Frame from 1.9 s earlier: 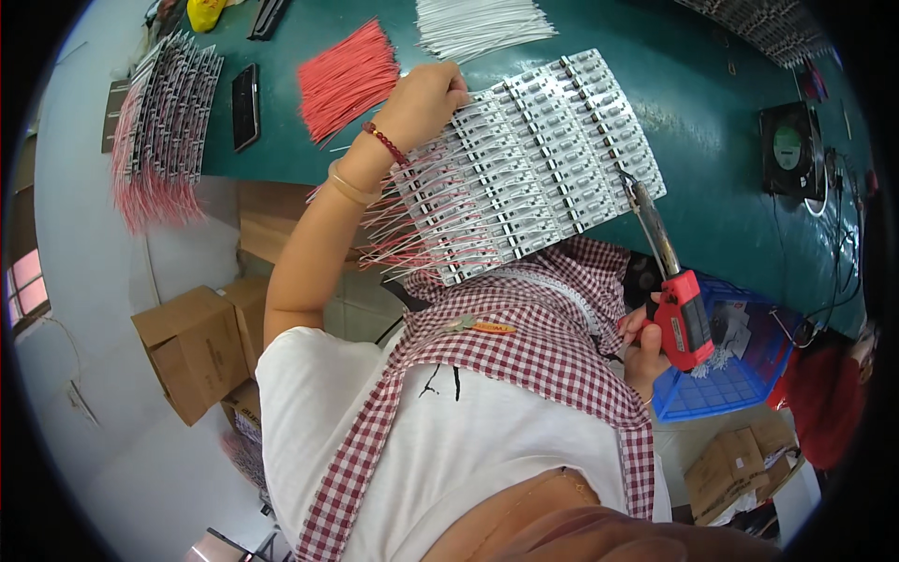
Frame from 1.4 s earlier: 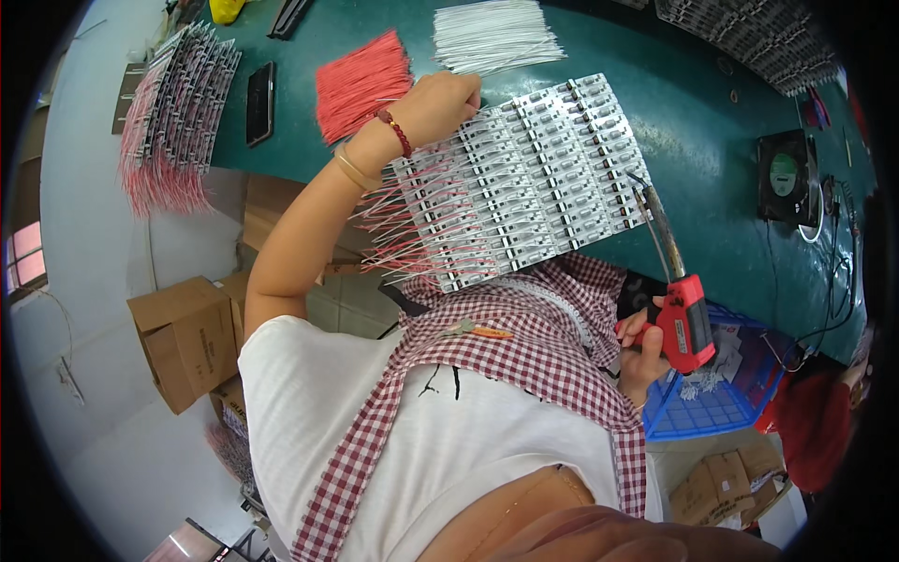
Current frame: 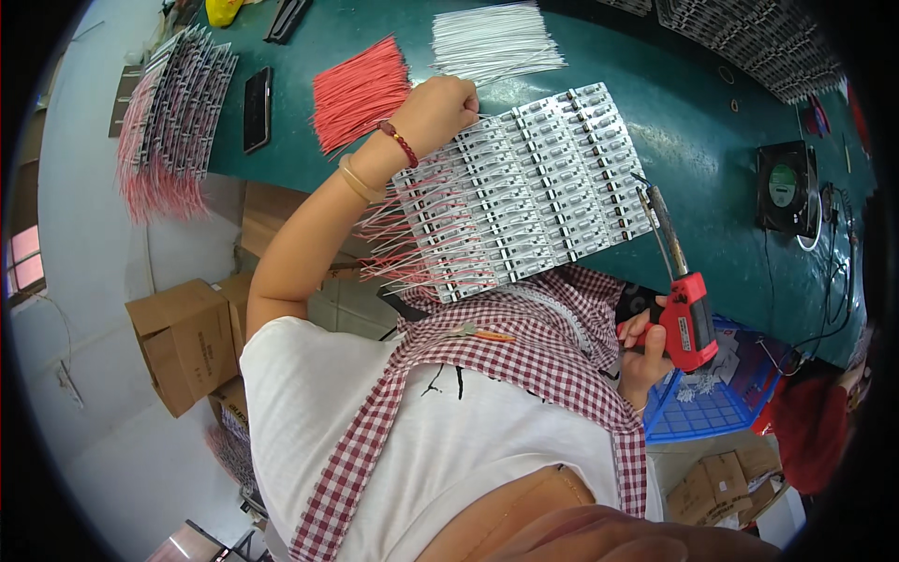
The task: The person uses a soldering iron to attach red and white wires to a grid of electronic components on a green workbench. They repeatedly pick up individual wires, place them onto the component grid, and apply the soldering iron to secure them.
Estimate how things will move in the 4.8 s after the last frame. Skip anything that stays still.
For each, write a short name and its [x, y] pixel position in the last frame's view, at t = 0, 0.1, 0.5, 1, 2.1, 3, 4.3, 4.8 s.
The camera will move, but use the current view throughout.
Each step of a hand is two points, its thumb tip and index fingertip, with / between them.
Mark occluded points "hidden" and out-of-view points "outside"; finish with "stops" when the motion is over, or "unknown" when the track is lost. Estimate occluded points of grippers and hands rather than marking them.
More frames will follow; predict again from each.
small bunch of red wires: hidden hidden hidden hidden [357, 84] [373, 76] [367, 135] [373, 147]
left hand: [471, 113]/[468, 110] [475, 108]/[467, 107] [543, 67]/[536, 64] [490, 100]/[482, 95] [378, 78]/[376, 73] [375, 79]/[387, 61] [373, 130]/[385, 119] [384, 142]/[392, 133]

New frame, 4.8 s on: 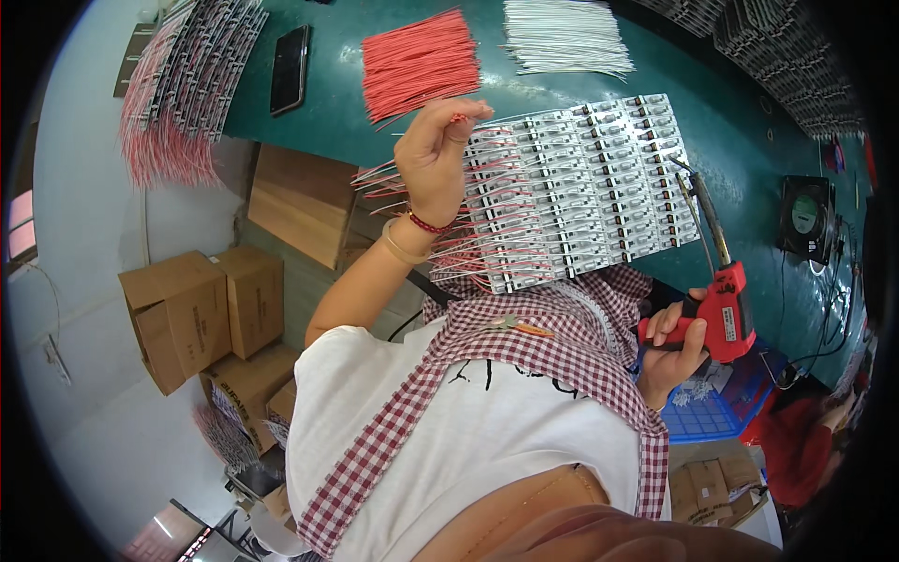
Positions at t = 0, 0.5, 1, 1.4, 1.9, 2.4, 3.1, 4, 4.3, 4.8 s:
red and black soldering gun: [726, 295] [725, 296] [719, 245] [673, 224] [671, 243] [670, 238] [692, 245] [682, 257] stops
small bunch of red wires: [458, 118] [465, 111] [523, 114] [514, 127] [520, 130] [522, 130] [529, 125] [535, 137] stops
left hand: [472, 115]/[480, 107] [489, 105]/[493, 98] [557, 120]/[577, 111] [541, 135]/[566, 120] [545, 137]/[572, 121] [550, 136]/[574, 121] [563, 136]/[584, 117] [567, 147]/[589, 129] stops
right hand: [705, 321]/[696, 287] [705, 322]/[695, 288] [699, 271]/[686, 248] [649, 247]/[648, 232] [632, 275]/[642, 262] [637, 270]/[646, 258] [660, 266]/[666, 245] [649, 278]/[655, 268] [656, 279]/[665, 262] [654, 279]/[659, 269]

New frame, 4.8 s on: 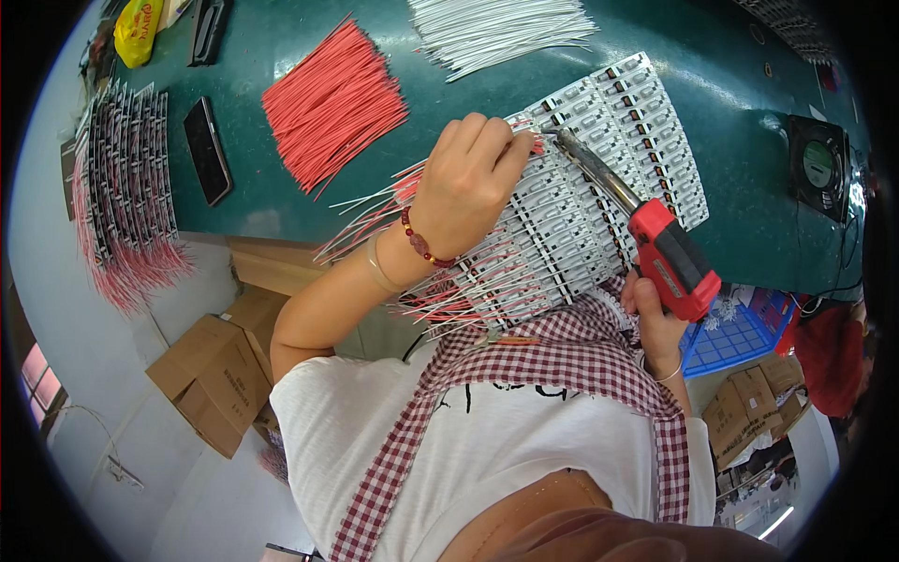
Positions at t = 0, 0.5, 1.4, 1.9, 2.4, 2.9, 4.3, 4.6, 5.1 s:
red and black soldering gun: [663, 244] [662, 249] [659, 248] [720, 272] [850, 261] [745, 283] [667, 259] [655, 256] [654, 258]
small bunch of red wires: [466, 167] [469, 167] [473, 167] [477, 163] [484, 166] [479, 184] [480, 176] stops
left hand: [507, 161]/[529, 136] [508, 160]/[532, 135] [517, 155]/[536, 135] [516, 161]/[536, 134] [515, 138]/[532, 127] [511, 178]/[535, 153] [520, 167]/[540, 151] stops
right hand: [632, 280]/[637, 260] [630, 284]/[636, 259] [624, 283]/[629, 261] [693, 307]/[690, 256] [841, 265]/[835, 259] [721, 315]/[713, 273] [624, 290]/[629, 284] [622, 287]/[629, 280] [620, 290]/[627, 277]

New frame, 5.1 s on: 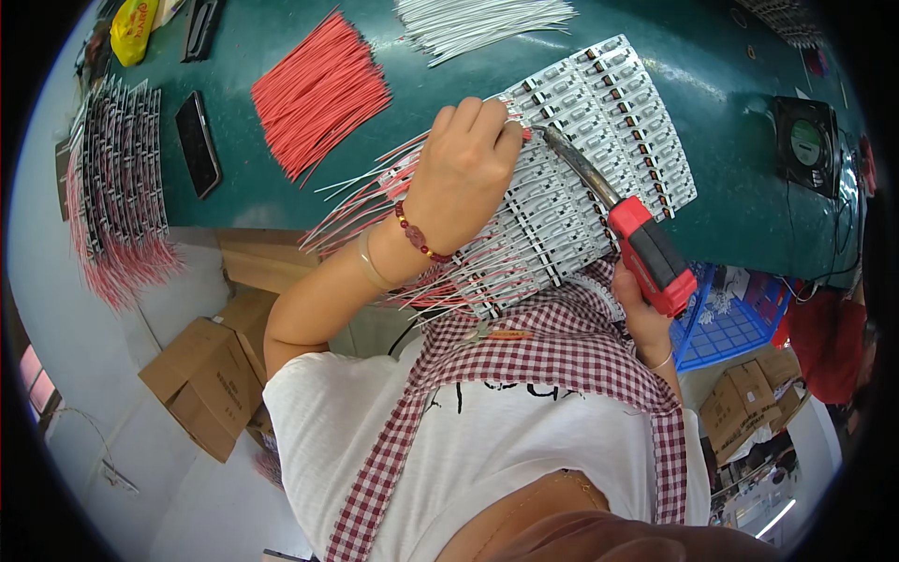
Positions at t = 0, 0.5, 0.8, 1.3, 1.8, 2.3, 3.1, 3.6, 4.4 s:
red and black soldering gun: [641, 242] [668, 251] [665, 256] [654, 258] [657, 255] [656, 255] [651, 259] [666, 264] [649, 270]
small bunch of red wires: [461, 159] [460, 157] [476, 173] [476, 173] [473, 170] [473, 174] [473, 168] [465, 166] [484, 184]
left hand: [501, 147]/[517, 130] [505, 145]/[515, 130] [509, 164]/[526, 138] [516, 166]/[519, 147] [511, 162]/[526, 139] [511, 167]/[525, 144] [518, 161]/[519, 149] [502, 164]/[522, 140] [518, 175]/[536, 157]
right hand: [607, 275]/[614, 262] [628, 282]/[641, 244] [631, 288]/[636, 249] [617, 288]/[618, 266] [620, 288]/[621, 263] [619, 288]/[620, 261] [613, 286]/[618, 266] [627, 295]/[625, 276] [612, 295]/[616, 276]

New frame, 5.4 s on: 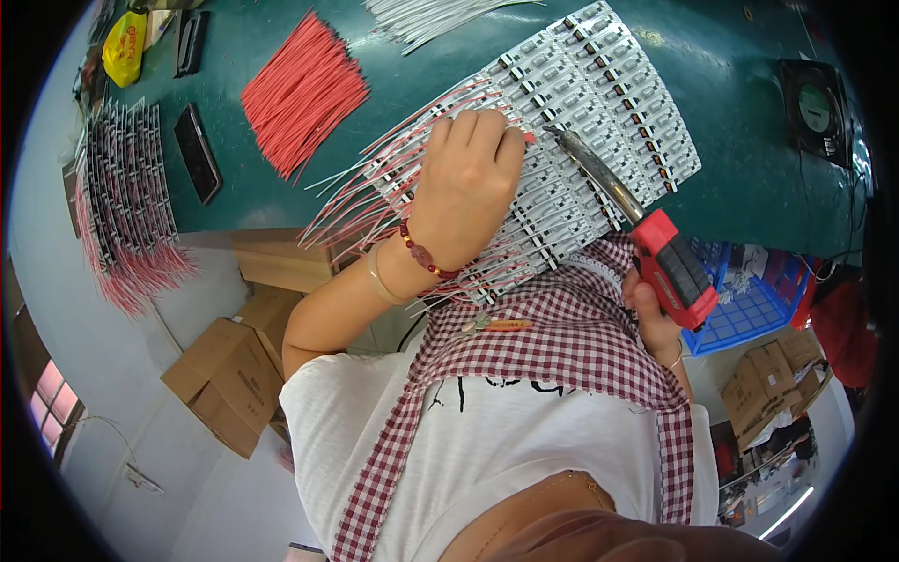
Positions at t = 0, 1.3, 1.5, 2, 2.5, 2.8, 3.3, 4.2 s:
red and black soldering gun: [666, 254] [664, 266] [666, 270] [656, 272] [668, 281] [662, 282] [665, 284] [656, 291]
small bunch of red wires: [472, 167] [477, 179] [477, 179] [487, 194] [484, 189] [493, 201] [491, 201] [499, 211]
left hand: [505, 154]/[517, 135] [513, 164]/[528, 148] [514, 171]/[531, 151] [520, 180]/[540, 160] [517, 174]/[533, 155] [524, 188]/[545, 170] [526, 187]/[545, 170] [532, 194]/[556, 182]
right hand: [620, 284]/[624, 265] [624, 293]/[627, 274] [623, 298]/[626, 278] [618, 299]/[622, 282] [627, 308]/[630, 292] [622, 305]/[625, 291] [623, 305]/[628, 292] [620, 312]/[626, 300]

